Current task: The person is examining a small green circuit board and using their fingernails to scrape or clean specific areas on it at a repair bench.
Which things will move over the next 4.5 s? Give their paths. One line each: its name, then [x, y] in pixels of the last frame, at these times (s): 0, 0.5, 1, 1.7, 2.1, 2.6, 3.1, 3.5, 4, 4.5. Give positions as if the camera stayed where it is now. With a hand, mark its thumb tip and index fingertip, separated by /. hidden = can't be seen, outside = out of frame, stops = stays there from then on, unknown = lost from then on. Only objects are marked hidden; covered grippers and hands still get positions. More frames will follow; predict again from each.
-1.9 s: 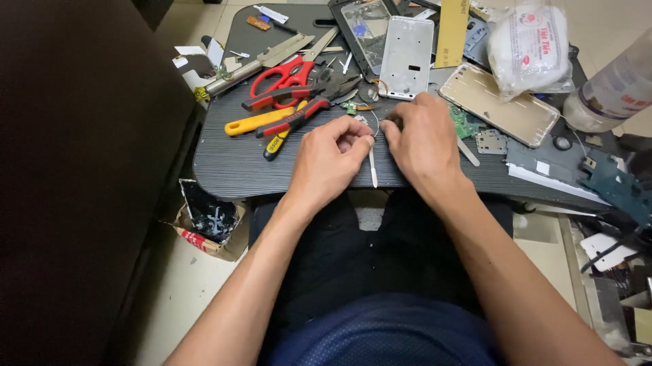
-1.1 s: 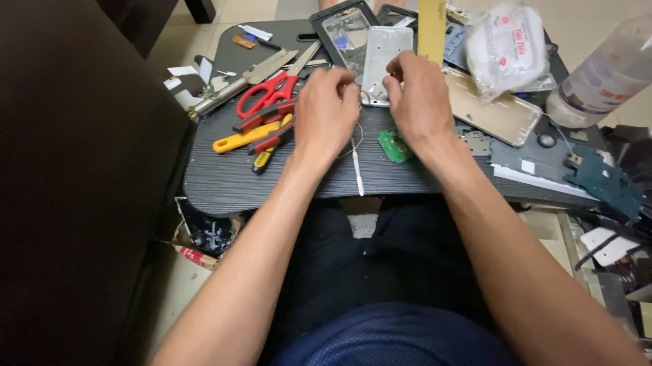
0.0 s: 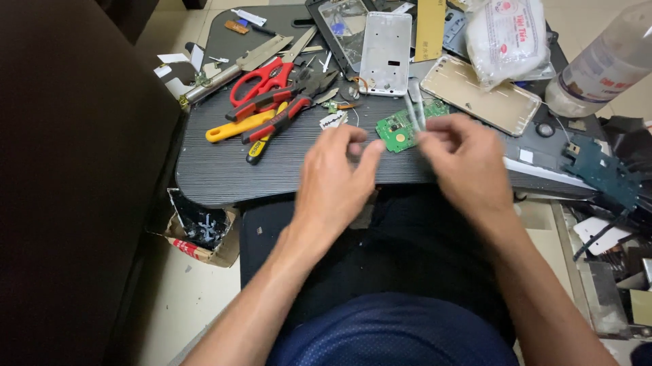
green circuit board: [410, 126] [413, 128] [399, 138] [388, 136] [390, 138] [401, 131] [402, 135] [398, 134] stops
metal tweezers: [416, 112] [352, 144] [362, 138] [361, 143] [363, 142] [343, 136] [350, 141] [354, 143] [352, 148] [352, 150]
left hand: [378, 145]/[364, 143] [360, 149]/[361, 131] [358, 145]/[358, 138] [360, 148]/[360, 141] [360, 148]/[360, 141] [347, 136]/[349, 133] [356, 146]/[358, 137] [354, 145]/[358, 138] [349, 151]/[354, 144] [350, 150]/[350, 145]
right hand: [421, 141]/[422, 129] [428, 134]/[417, 99] [404, 146]/[405, 123] [394, 127]/[392, 121] [401, 136]/[386, 125] [409, 147]/[403, 118] [417, 122]/[412, 122] [402, 137]/[406, 119] [398, 135]/[409, 120] [395, 134]/[409, 118]

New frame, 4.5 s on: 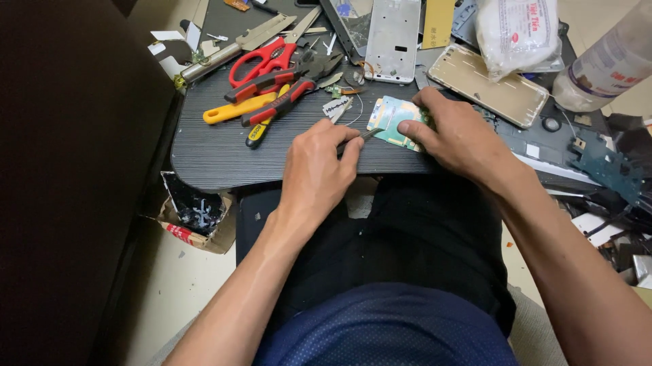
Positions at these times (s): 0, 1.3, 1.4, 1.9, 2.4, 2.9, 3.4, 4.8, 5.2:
green circuit board: [402, 122] [400, 127] [400, 127] [400, 128] [397, 128] [385, 132] stops
metal tweezers: [359, 139] [369, 130] [366, 127] [373, 125] [373, 130] [368, 144] [367, 144] hidden hidden
left hand: [355, 139]/[356, 135] [358, 137]/[368, 129] [357, 133]/[367, 122] [359, 138]/[370, 126] [357, 143]/[369, 133] [358, 158]/[363, 150] [358, 157]/[360, 144] [358, 152]/[366, 130] [359, 157]/[368, 129]
right hand: [402, 124]/[416, 108] [402, 130]/[408, 112] [399, 132]/[407, 111] [395, 132]/[407, 109] [396, 133]/[404, 108] [389, 128]/[399, 111] [389, 128]/[399, 110] [389, 130]/[399, 116] [389, 131]/[398, 116]

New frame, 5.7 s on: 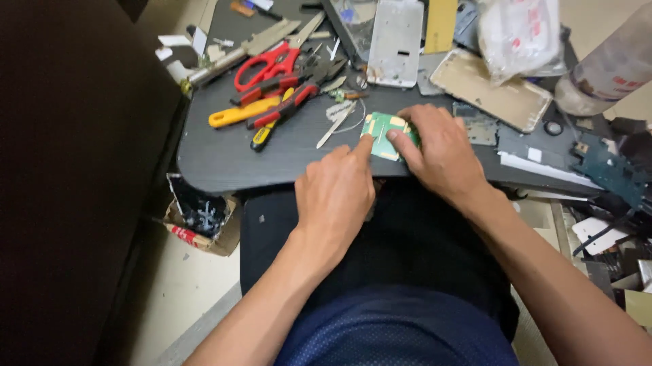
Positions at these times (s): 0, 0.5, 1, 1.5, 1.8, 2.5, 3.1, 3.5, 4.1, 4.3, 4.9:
metal tweezers: hidden [359, 143] [362, 125] [357, 139] [358, 138] [359, 133] [361, 141] [359, 143] [365, 150] stops
left hand: [356, 163]/[366, 138] [350, 149]/[356, 129] [346, 148]/[357, 127] [345, 152]/[354, 135] [348, 149]/[354, 135] [349, 144]/[357, 131] [352, 154]/[359, 140] [350, 153]/[356, 137] [356, 159]/[360, 141] [359, 154]/[356, 144] [351, 157]/[360, 148]
right hand: [390, 136]/[400, 119] [390, 135]/[400, 119] [392, 134]/[399, 120] [392, 133]/[403, 119] [392, 132]/[404, 118] [393, 133]/[406, 120] [393, 132]/[406, 120] [391, 132]/[402, 119] [402, 125]/[390, 110] [387, 129]/[386, 113] [385, 129]/[385, 113]

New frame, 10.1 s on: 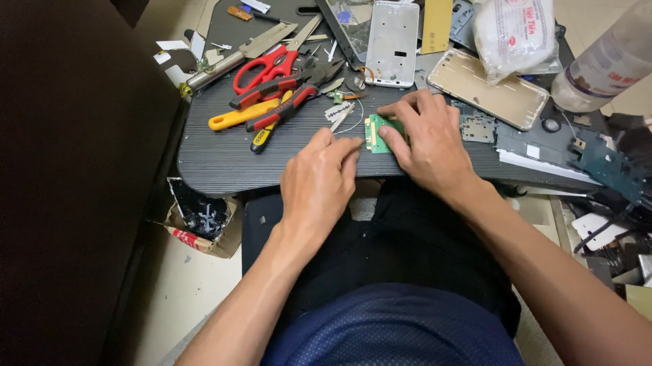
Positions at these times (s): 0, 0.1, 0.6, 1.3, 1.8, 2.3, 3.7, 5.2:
green circuit board: [383, 132] [384, 133] [384, 132] [385, 129] [409, 126] [403, 118] [391, 139] [391, 132]
metal tweezers: [361, 145] [361, 146] [357, 144] [358, 143] [347, 141] [347, 138] [371, 149] [373, 149]
left hand: [351, 153]/[357, 145] [350, 154]/[358, 144] [347, 150]/[354, 142] [347, 153]/[352, 142] [349, 146]/[342, 135] [346, 135]/[345, 136] [364, 153]/[362, 153] [368, 157]/[361, 162]
right hand: [380, 127]/[381, 112] [382, 127]/[383, 112] [381, 128]/[383, 111] [384, 125]/[384, 107] [433, 143]/[434, 100] [424, 131]/[424, 121] [383, 156]/[394, 119] [386, 148]/[399, 116]

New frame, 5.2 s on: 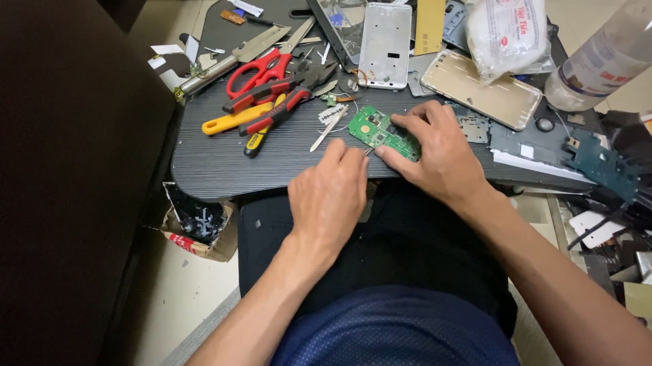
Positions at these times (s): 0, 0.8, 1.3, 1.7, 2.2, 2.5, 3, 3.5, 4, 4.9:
metal tweezers: [368, 151] [369, 142] [363, 131] hidden hidden hidden hidden hidden hidden hidden
left hand: [362, 160]/[356, 164] [365, 146]/[356, 138] [363, 111]/[363, 116] [371, 114]/[364, 118] [367, 121]/[358, 125] [367, 121]/[358, 127] [373, 124]/[364, 127] [371, 121]/[363, 126] [372, 120]/[363, 125] [353, 105]/[345, 110]
right hand: [381, 150]/[394, 119] [400, 139]/[406, 105] [381, 147]/[399, 116] [387, 153]/[400, 110] [378, 148]/[395, 117] [375, 149]/[394, 116] [376, 148]/[393, 117] [375, 148]/[394, 117] [376, 148]/[394, 116] [376, 150]/[408, 120]

